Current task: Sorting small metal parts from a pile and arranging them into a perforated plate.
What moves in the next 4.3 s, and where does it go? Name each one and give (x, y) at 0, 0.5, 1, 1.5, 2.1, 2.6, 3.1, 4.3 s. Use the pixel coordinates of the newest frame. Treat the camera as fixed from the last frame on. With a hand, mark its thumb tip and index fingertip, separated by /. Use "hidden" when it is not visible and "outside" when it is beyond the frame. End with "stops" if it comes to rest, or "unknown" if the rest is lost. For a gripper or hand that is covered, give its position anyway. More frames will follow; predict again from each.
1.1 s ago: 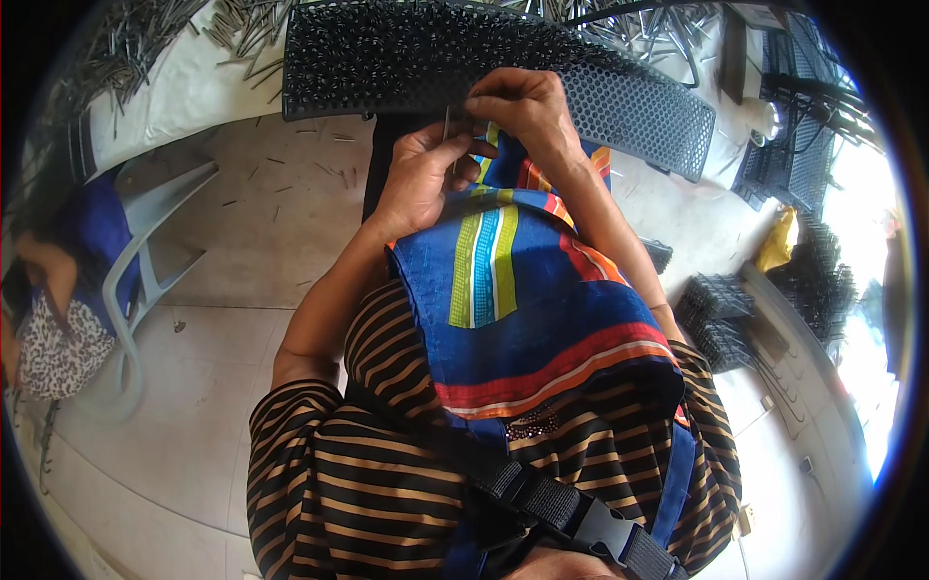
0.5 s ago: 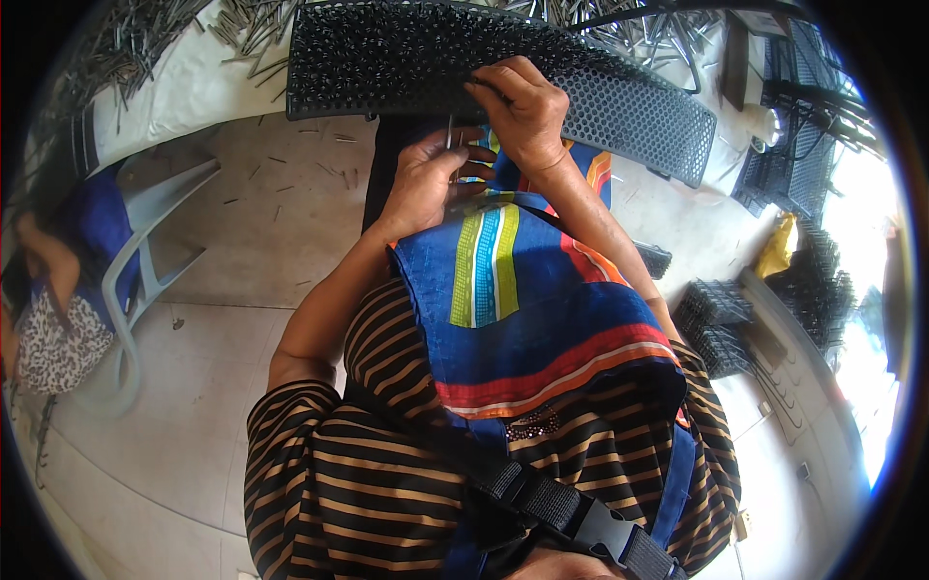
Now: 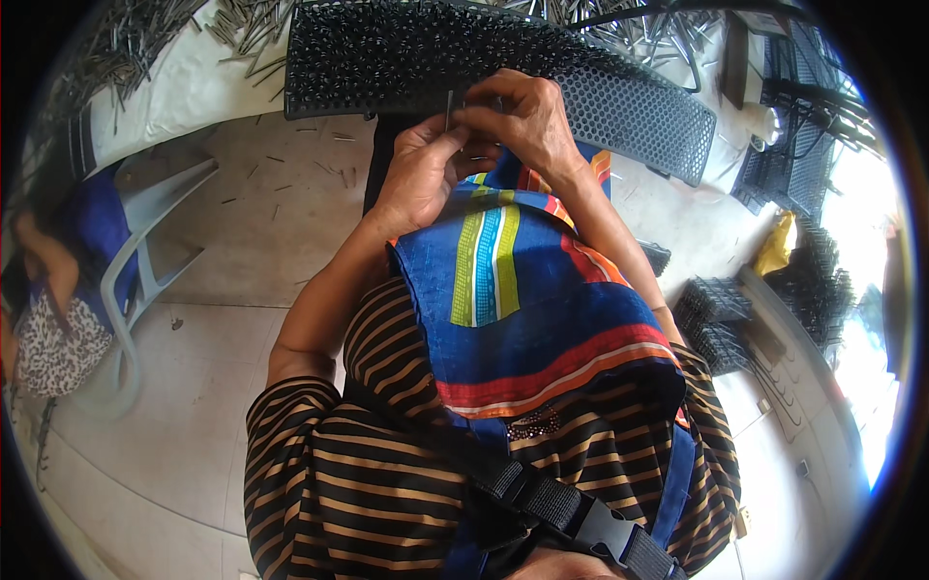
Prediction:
thin metal tube: (449, 112) (474, 125) hidden hidden hidden hidden hidden hidden
left hand: (465, 127)/(484, 122) (485, 131)/(506, 142) (481, 135)/(490, 138) (465, 132)/(477, 134) (462, 126)/(475, 126) (480, 163)/(495, 158) outside outside
right hand: (472, 108)/(476, 96) (479, 109)/(478, 107) (509, 76)/(515, 67) (497, 81)/(502, 74) (499, 85)/(504, 79) (510, 151)/(512, 150) stops

